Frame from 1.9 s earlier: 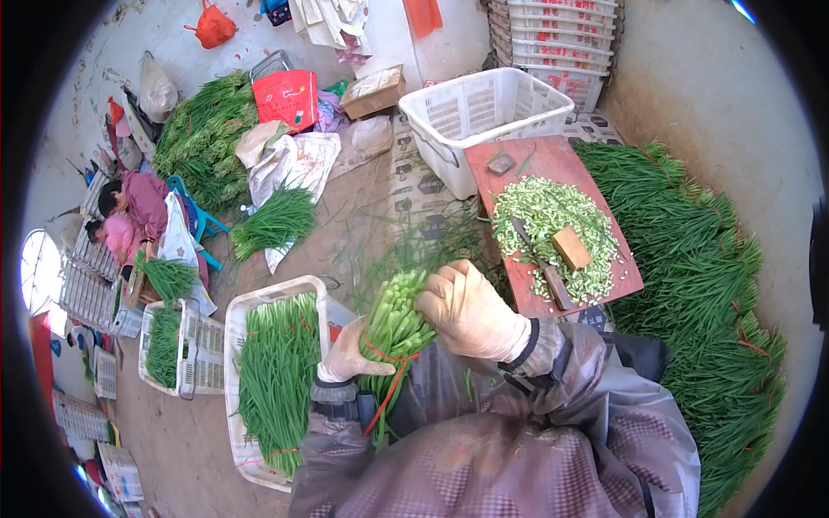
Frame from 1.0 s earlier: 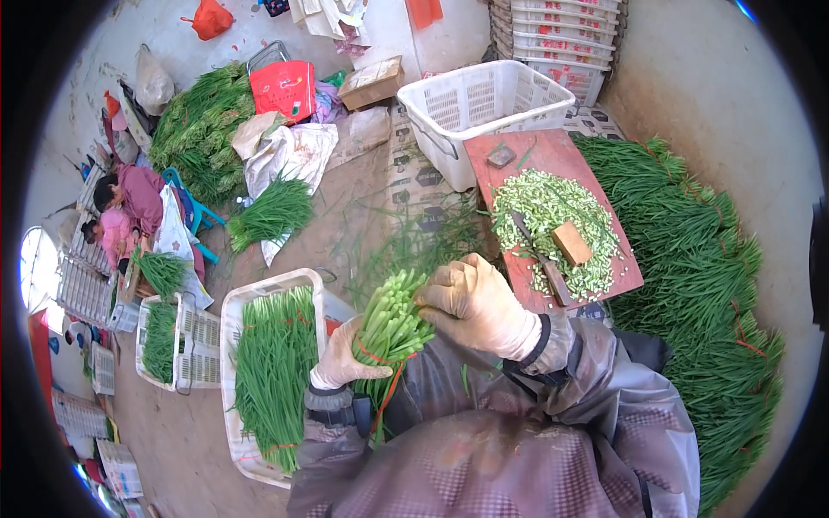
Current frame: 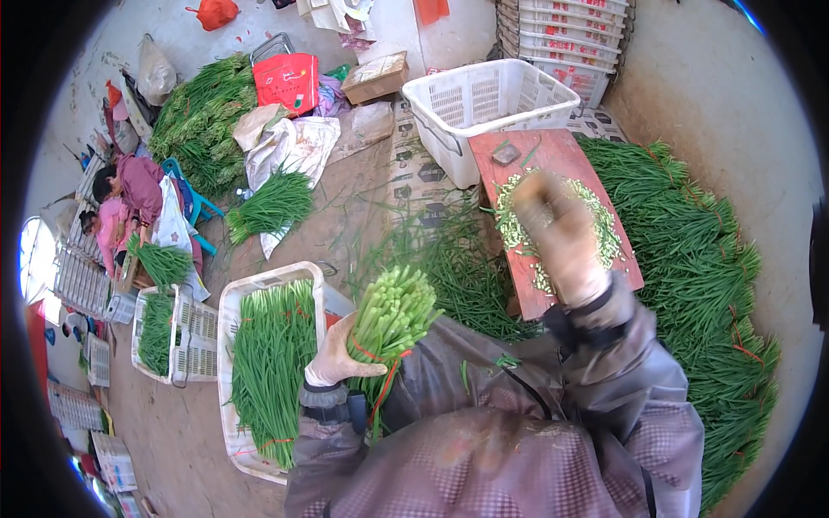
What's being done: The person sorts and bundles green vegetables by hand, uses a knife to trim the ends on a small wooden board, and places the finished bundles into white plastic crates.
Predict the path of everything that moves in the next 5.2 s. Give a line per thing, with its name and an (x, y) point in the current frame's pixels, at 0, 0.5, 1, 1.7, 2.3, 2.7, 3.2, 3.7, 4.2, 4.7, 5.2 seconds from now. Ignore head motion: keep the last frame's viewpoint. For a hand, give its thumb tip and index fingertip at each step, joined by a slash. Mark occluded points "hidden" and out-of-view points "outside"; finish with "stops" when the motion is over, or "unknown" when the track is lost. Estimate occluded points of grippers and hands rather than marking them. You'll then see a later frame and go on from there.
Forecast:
bundle of green chives tied with red string: (387, 333) (386, 332) (394, 331) (384, 334) (386, 331) (383, 328) (383, 331) (376, 327) (365, 327) (374, 328) (380, 253)
left hand: (388, 374)/(378, 307) (390, 372)/(381, 313) (395, 369)/(385, 312) (386, 375)/(375, 317) (386, 374)/(377, 310) (384, 375)/(378, 307) (382, 373)/(381, 310) (377, 369)/(377, 309) (368, 362)/(369, 309) (381, 363)/(379, 308) (392, 280)/(343, 231)
right hand: (511, 224)/(510, 208) (426, 310)/(417, 297) (447, 309)/(442, 297) (464, 276)/(449, 247) (573, 140)/(575, 139) (435, 288)/(432, 286) (426, 289)/(426, 286) (484, 224)/(479, 228) (539, 222)/(533, 213) (419, 298)/(438, 300) (389, 316)/(391, 226)

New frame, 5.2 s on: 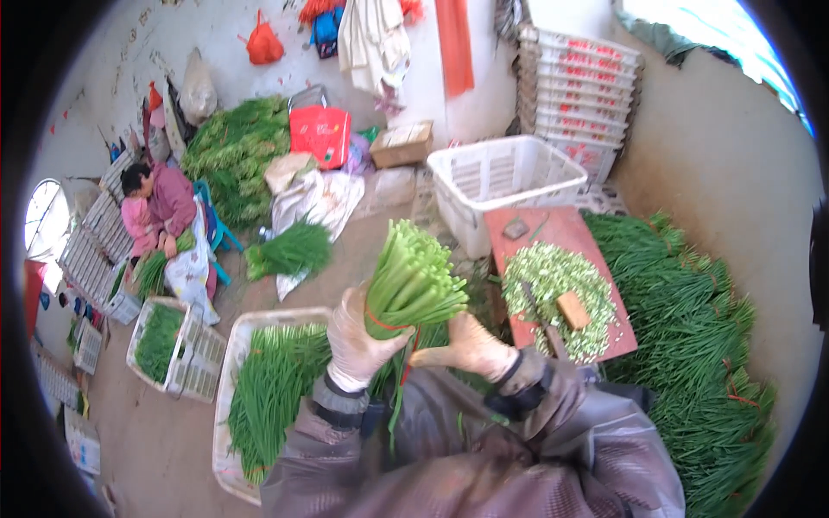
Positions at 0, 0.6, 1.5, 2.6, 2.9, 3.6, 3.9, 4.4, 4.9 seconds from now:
bundle of green chives tied with red string: (405, 304) (499, 308) (487, 296) (490, 304) stops
left hand: (413, 328)/(376, 281) (515, 330)/(496, 271) (503, 313)/(478, 265) (487, 330)/(470, 279) (487, 331)/(472, 279) stops
right hand: (408, 356)/(417, 282) (515, 268)/(509, 230) (512, 311)/(528, 321) (505, 292)/(506, 277) (506, 292)/(506, 278) (505, 296)/(503, 282) (504, 292)/(505, 279) stops

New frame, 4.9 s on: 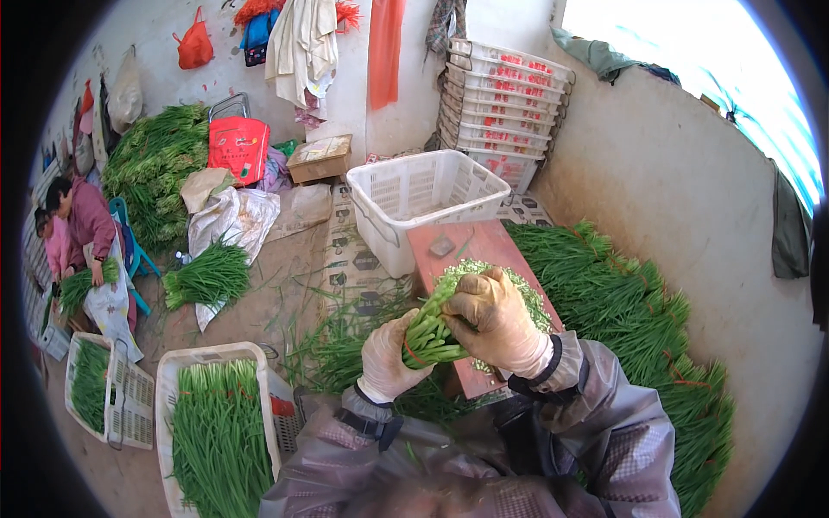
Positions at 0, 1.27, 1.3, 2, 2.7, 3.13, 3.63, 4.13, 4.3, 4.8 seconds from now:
bundle of green chives tied with red string: (430, 335) (420, 331) (418, 331) (419, 323) (415, 330) (423, 335) (423, 326) (383, 329) (381, 328) (396, 337)
left hand: (430, 359)/(414, 309) (419, 354)/(394, 313) (421, 354)/(396, 315) (418, 354)/(397, 310) (424, 356)/(401, 316) (431, 361)/(411, 316) (423, 357)/(403, 311) (391, 335)/(362, 300) (397, 337)/(370, 301) (405, 347)/(388, 307)
right hand: (448, 319)/(451, 313) (426, 298)/(424, 280) (422, 295)/(421, 283) (624, 177)/(612, 167) (439, 301)/(433, 288) (440, 308)/(430, 298) (515, 207)/(513, 207) (499, 380)/(492, 371) (439, 349)/(438, 297) (432, 234)/(403, 222)

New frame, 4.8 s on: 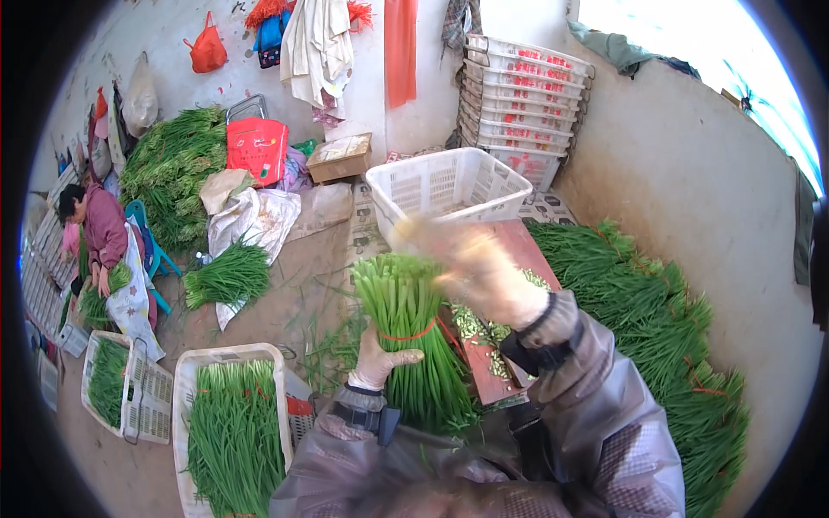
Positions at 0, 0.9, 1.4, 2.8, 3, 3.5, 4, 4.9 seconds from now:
bundle of green chives tied with red string: (413, 342) (416, 339) (370, 325) (357, 331) (362, 320) (390, 332) (353, 327) (341, 322)
left hand: (422, 353)/(406, 311) (420, 349)/(412, 311) (298, 308)/(306, 300) (314, 319)/(329, 298) (342, 307)/(343, 283) (360, 309)/(373, 278) (288, 280)/(289, 275) (256, 297)/(265, 290)
right hand: (447, 243)/(418, 229) (464, 345)/(460, 318) (531, 311)/(529, 292) (483, 369)/(478, 373) (427, 363)/(424, 295) (437, 363)/(410, 324) (526, 309)/(526, 286) (458, 342)/(457, 352)

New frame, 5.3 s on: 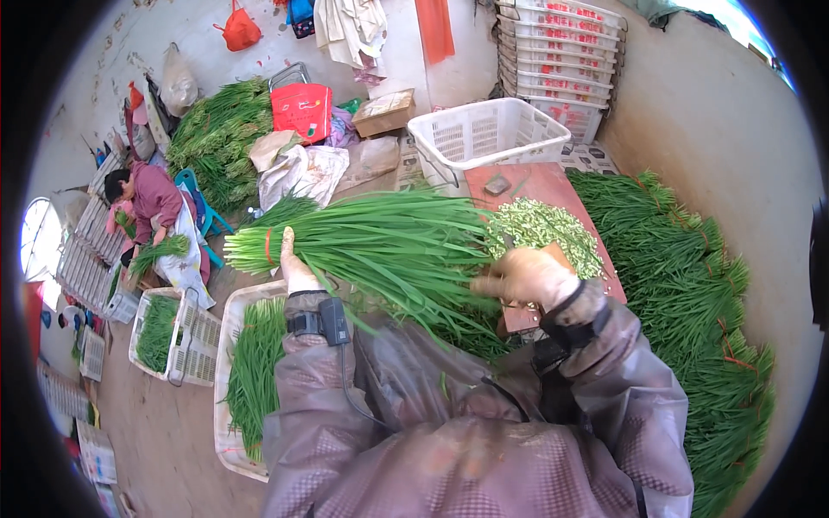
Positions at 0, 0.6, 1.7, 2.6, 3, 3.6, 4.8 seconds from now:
bundle of green chives tied with red string: (365, 247) (372, 236) (356, 225) (363, 225) (371, 221) (405, 238) (389, 231)
left hand: (288, 227)/(303, 224) (310, 210)/(327, 209) (266, 231)/(285, 222) (268, 228)/(288, 217) (318, 194)/(341, 182) (366, 191)/(371, 181) (341, 199)/(347, 197)
right hand: (477, 289)/(503, 289) (412, 234)/(416, 251) (470, 327)/(486, 322) (502, 382)/(523, 404) (432, 270)/(433, 187) (478, 270)/(464, 245) (427, 270)/(423, 265)

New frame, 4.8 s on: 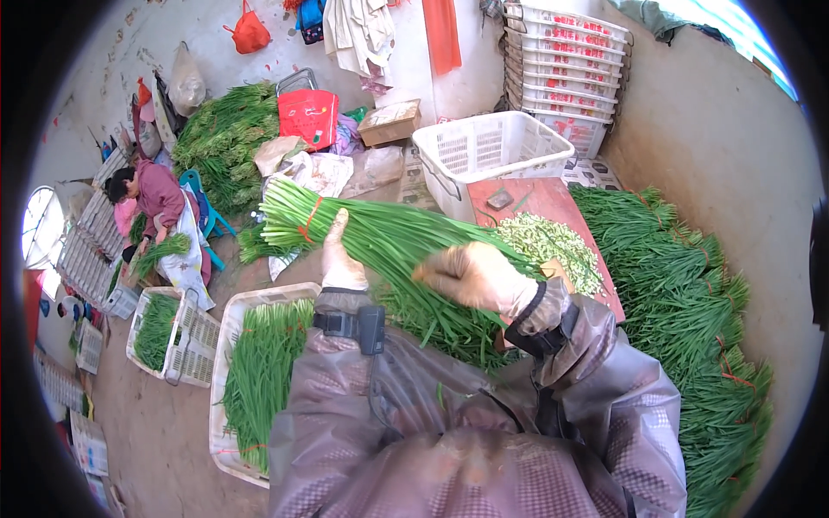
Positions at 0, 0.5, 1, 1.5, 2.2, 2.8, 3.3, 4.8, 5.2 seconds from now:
bundle of green chives tied with red string: (391, 243) (393, 252) (396, 254) (401, 241) (409, 240) (413, 250) (388, 241) (327, 286) (313, 298)
left hand: (344, 210)/(350, 208) (337, 215)/(345, 214) (341, 217)/(348, 215) (369, 219)/(382, 215) (390, 228)/(400, 217) (367, 220)/(382, 214) (303, 228)/(314, 224) (242, 296)/(259, 276) (232, 304)/(249, 281)
right hand: (429, 285)/(424, 280) (449, 298)/(435, 288) (440, 298)/(447, 296) (415, 296)/(406, 281) (424, 258)/(419, 258) (471, 343)/(441, 312) (563, 234)/(555, 225) (487, 377)/(503, 373) (404, 345)/(451, 360)

